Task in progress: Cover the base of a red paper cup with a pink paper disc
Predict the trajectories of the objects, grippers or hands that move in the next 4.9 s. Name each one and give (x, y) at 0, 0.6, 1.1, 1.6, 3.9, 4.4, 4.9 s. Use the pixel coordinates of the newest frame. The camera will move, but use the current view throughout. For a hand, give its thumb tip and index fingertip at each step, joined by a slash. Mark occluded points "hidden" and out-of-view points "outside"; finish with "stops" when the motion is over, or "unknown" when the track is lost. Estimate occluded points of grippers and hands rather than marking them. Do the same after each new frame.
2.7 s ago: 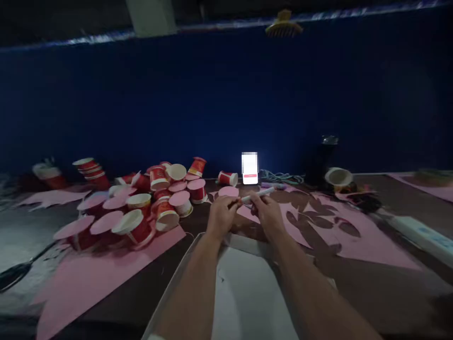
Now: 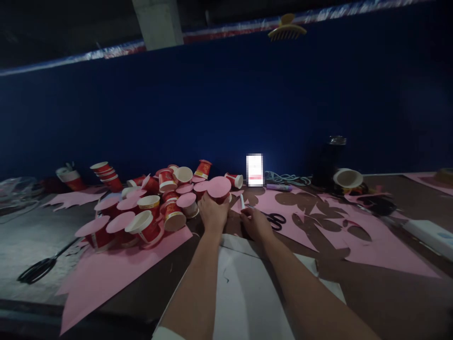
red paper cup with pink disc: (219, 191) (175, 183) (176, 187) stops
red paper cup with white strips: (348, 178) (348, 178) (348, 178) (348, 178) hidden (349, 177) (367, 187)
left hand: (228, 196)/(211, 190) (185, 191)/(168, 189) (184, 196)/(160, 186) (241, 203)/(237, 194) (248, 210)/(254, 206) (247, 210)/(253, 205) (244, 209)/(249, 206)

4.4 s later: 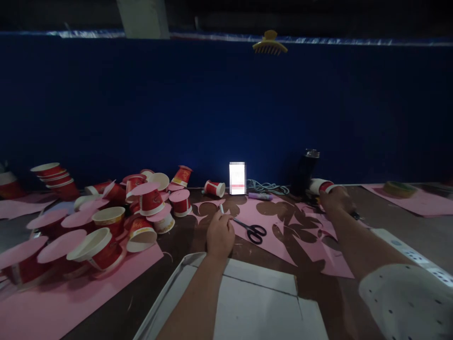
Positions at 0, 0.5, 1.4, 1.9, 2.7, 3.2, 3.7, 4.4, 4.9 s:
white glue pen: (222, 210) (222, 210) hidden hidden (223, 214) (229, 193) (224, 199) (230, 219) (222, 217)
red paper cup with white strips: (321, 188) (338, 201) (225, 200) (219, 199) (203, 204) (212, 203) (211, 208) (205, 208) (205, 208)
left hand: (227, 223)/(233, 217) (224, 222)/(229, 218) (216, 217)/(215, 212) (213, 208)/(217, 210) (203, 216)/(202, 215) (211, 218)/(209, 217) (213, 220)/(210, 217) (219, 210)/(221, 213) (225, 208)/(222, 217)
right hand: (320, 190)/(333, 190) (344, 199)/(337, 196) (226, 209)/(227, 214) (227, 205)/(225, 210) (222, 226)/(225, 222) (232, 208)/(232, 208) (239, 202)/(238, 204) (241, 198)/(237, 204) (230, 210)/(225, 198)

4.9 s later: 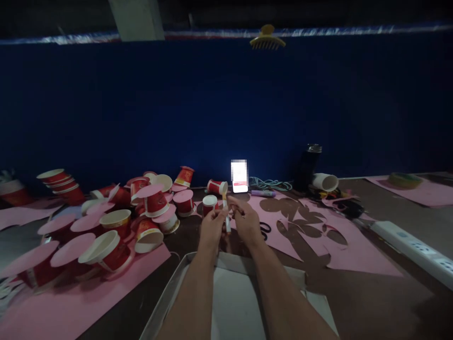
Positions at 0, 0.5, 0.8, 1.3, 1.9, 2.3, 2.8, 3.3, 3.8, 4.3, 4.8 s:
white glue pen: (226, 215) (247, 197) (240, 202) (263, 206) (247, 201) (252, 208) (251, 211) (256, 213) (249, 205) (247, 205) (243, 206)
red paper cup with white strips: (210, 205) (210, 205) (210, 205) (210, 205) (210, 207) (209, 202) (225, 204) (234, 194) (223, 198) stops
left hand: (229, 207)/(227, 216) (214, 204)/(219, 209) (230, 213)/(231, 221) (231, 218)/(229, 227) (216, 211)/(197, 204) (218, 202)/(202, 198) (225, 203)/(219, 196) (223, 202)/(225, 204) (216, 206)/(217, 206) stops
right hand: (234, 208)/(229, 197) (234, 202)/(231, 206) (233, 203)/(230, 210) (254, 195)/(249, 206) (241, 199)/(238, 204) (241, 201)/(242, 200) (236, 204)/(238, 203) (238, 201)/(241, 203) (241, 200)/(236, 199) (240, 202)/(235, 199) (235, 204)/(230, 203)

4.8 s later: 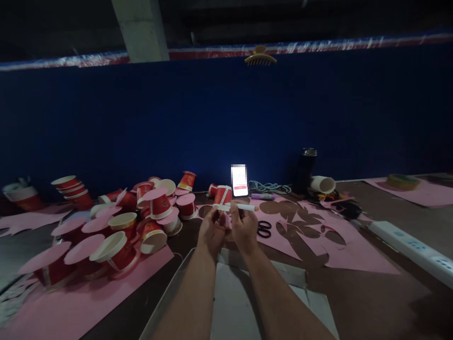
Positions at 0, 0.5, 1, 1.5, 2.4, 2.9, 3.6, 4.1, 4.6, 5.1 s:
left hand: (218, 207)/(217, 207) (225, 207)/(224, 207) (229, 208)/(230, 213) (230, 207)/(229, 210) (229, 207)/(229, 209) (229, 207)/(228, 209) (228, 207)/(227, 210) (225, 209)/(226, 208) stops

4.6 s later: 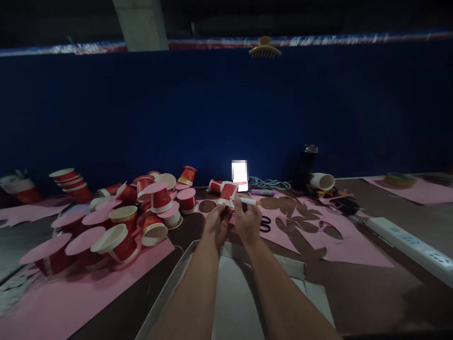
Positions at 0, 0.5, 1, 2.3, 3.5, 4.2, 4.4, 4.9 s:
white glue pen: (246, 200) (245, 200) (244, 201) (244, 200) (250, 206) (256, 208) (253, 206) (254, 202)
right hand: (238, 197)/(235, 196) (237, 197)/(234, 198) (237, 198)/(234, 198) (237, 198)/(234, 198) (239, 200)/(240, 200) (242, 198)/(244, 201) (241, 199)/(243, 201) (247, 196)/(243, 195)

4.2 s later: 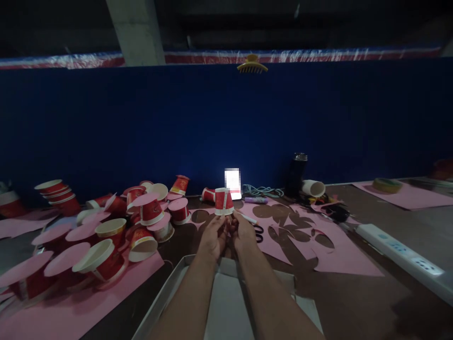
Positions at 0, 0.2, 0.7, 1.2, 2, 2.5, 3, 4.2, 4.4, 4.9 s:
white glue pen: (247, 218) (245, 215) (245, 212) (234, 218) (236, 214) stops
right hand: (233, 208)/(236, 210) (232, 209)/(234, 210) (237, 207)/(234, 205) (229, 213)/(225, 206) stops

